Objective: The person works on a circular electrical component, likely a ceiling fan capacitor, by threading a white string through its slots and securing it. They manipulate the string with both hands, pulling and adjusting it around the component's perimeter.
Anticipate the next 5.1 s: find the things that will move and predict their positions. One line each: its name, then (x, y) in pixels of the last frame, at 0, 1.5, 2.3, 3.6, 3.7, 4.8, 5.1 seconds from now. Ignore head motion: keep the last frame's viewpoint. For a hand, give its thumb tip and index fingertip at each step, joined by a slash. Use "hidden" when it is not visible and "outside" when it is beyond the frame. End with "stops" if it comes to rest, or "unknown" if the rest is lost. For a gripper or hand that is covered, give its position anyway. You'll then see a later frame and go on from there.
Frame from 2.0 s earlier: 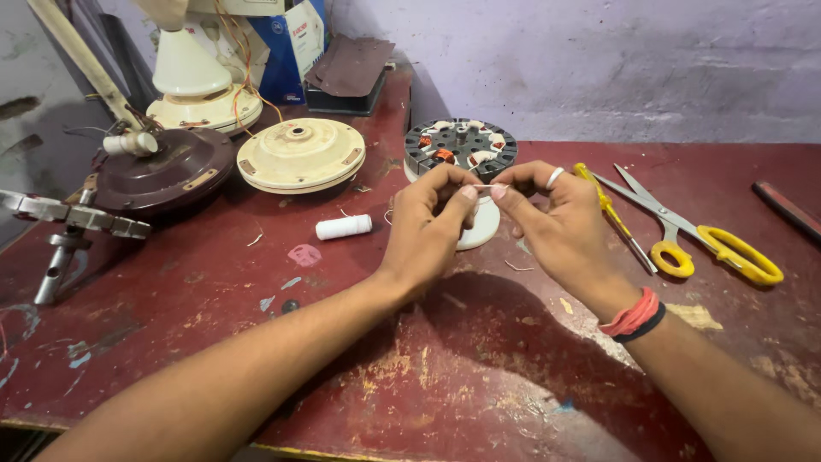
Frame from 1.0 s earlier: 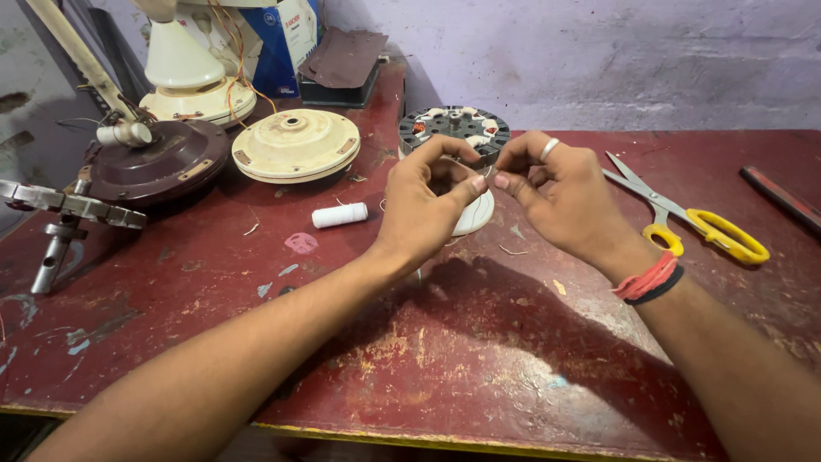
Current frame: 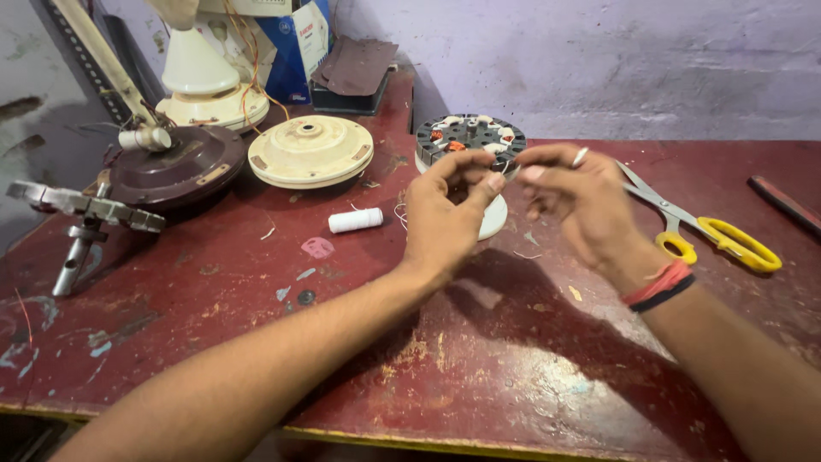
white string: (505, 168) (490, 160) (504, 175) (502, 178) (503, 180) (515, 172) (516, 177)
left hand: (498, 179)/(493, 163) (489, 167)/(497, 184) (500, 180)/(500, 184) (498, 179)/(497, 187) (500, 181)/(497, 190) (506, 178)/(510, 174) (507, 180)/(507, 176)
right hand: (534, 172)/(523, 161) (552, 148)/(548, 143) (523, 171)/(526, 168) (517, 176)/(509, 168) (507, 190)/(507, 178) (521, 174)/(527, 170) (525, 178)/(529, 174)

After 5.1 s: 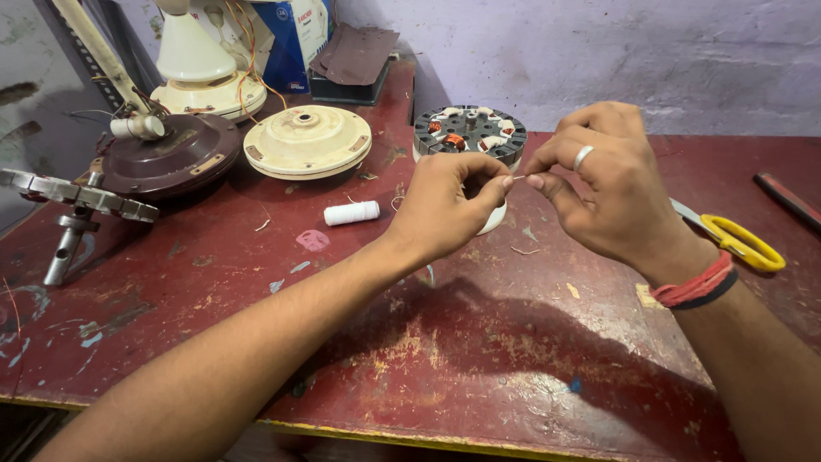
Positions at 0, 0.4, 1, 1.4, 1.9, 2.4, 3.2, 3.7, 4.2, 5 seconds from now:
white string: (518, 178) (479, 158) (504, 179) (507, 174) (510, 170) (506, 176) (510, 165) (506, 168) (503, 170) (505, 179)
left hand: (506, 182)/(507, 176) (500, 203)/(509, 202) (498, 181)/(497, 179) (501, 184)/(503, 170) (497, 191)/(506, 167) (495, 182)/(498, 174) (501, 174)/(501, 163) (496, 167)/(497, 171) (493, 167)/(493, 170) (496, 181)/(495, 175)
right hand: (530, 179)/(536, 175) (533, 189)/(536, 182) (514, 191)/(511, 169) (517, 175)/(519, 167) (522, 170)/(513, 174) (516, 176)/(509, 178) (516, 170)/(516, 164) (510, 178)/(512, 164) (508, 180)/(512, 161) (516, 181)/(509, 178)

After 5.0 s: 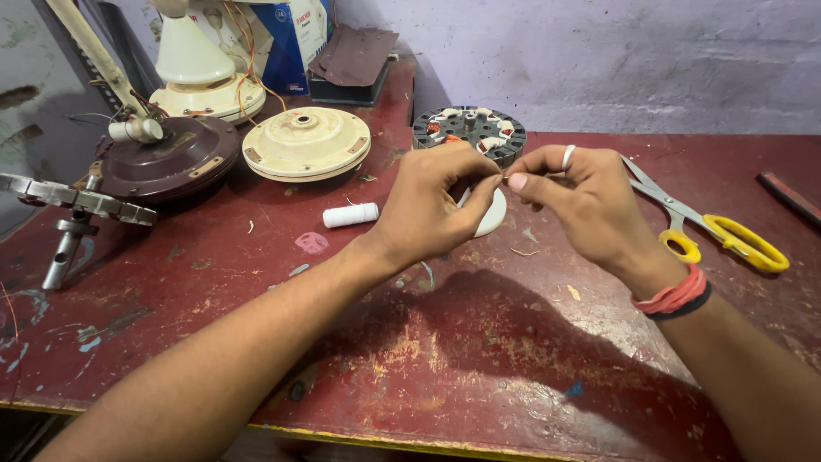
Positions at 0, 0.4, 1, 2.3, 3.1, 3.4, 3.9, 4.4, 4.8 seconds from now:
right hand: (516, 182)/(509, 178) (520, 177)/(517, 153) (509, 183)/(515, 174) (514, 182)/(524, 177) (514, 181)/(517, 165) (516, 177)/(515, 164) (522, 171)/(513, 180) (517, 178)/(517, 162) (519, 178)/(526, 172)

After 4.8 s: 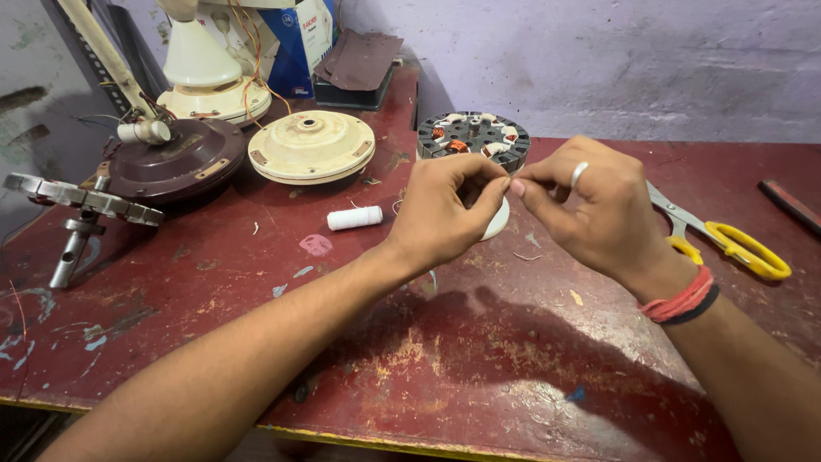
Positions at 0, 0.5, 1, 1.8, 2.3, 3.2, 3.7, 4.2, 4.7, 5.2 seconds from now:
left hand: (506, 183)/(504, 180) (500, 178)/(499, 176) (504, 182)/(502, 179) (499, 177)/(496, 174) (502, 193)/(502, 186) (505, 195)/(505, 188) (502, 181)/(499, 175) (493, 174)/(492, 167) (502, 189)/(501, 182) (501, 178)/(498, 169)
right hand: (520, 184)/(527, 178) (536, 180)/(531, 157) (521, 185)/(521, 175) (510, 188)/(514, 175) (524, 175)/(514, 186) (525, 185)/(516, 192) (519, 184)/(525, 179) (524, 184)/(525, 161) (521, 182)/(515, 190) (520, 171)/(524, 168)

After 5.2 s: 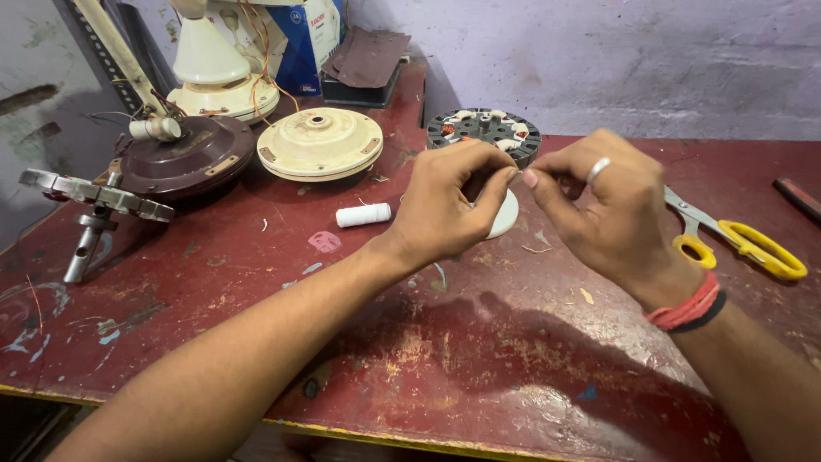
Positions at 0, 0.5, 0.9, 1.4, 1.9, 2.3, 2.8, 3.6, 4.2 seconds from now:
left hand: (512, 175)/(509, 166) (505, 171)/(504, 165) (507, 175)/(504, 169) (509, 184)/(508, 174) (504, 170)/(500, 165) (502, 171)/(500, 166) (508, 182)/(507, 175) (503, 172)/(500, 173) (512, 177)/(512, 195)
right hand: (532, 169)/(537, 166) (530, 184)/(531, 165) (536, 180)/(525, 179) (531, 174)/(527, 178) (531, 179)/(535, 172) (535, 188)/(529, 174) (524, 184)/(525, 180) (528, 185)/(526, 190) (532, 175)/(532, 169)

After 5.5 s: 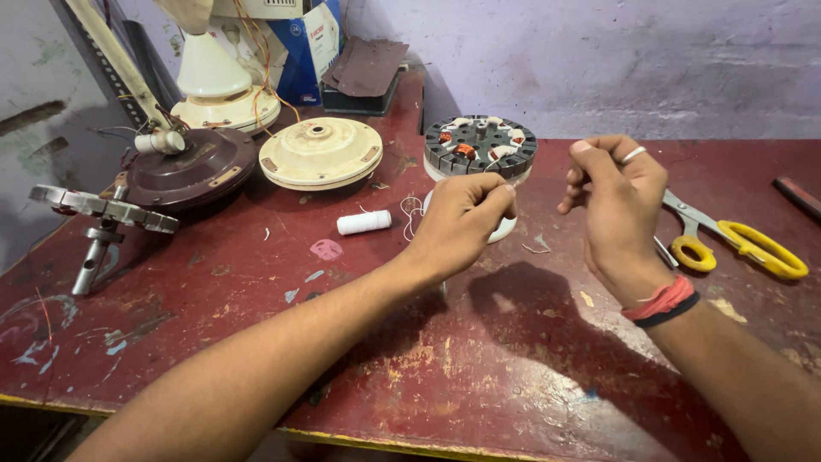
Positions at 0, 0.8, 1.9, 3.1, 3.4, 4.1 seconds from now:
white string: (516, 184) (486, 172) (483, 173) (487, 172) (482, 175) (490, 172)
left hand: (507, 191)/(503, 217) (515, 201)/(507, 226) (517, 199)/(512, 224) (511, 192)/(518, 216) (523, 211)/(518, 234) (508, 197)/(503, 223)
right hand: (577, 148)/(573, 157) (619, 129)/(616, 135) (581, 154)/(578, 158) (530, 181)/(522, 182) (588, 150)/(591, 151) (528, 181)/(522, 184)

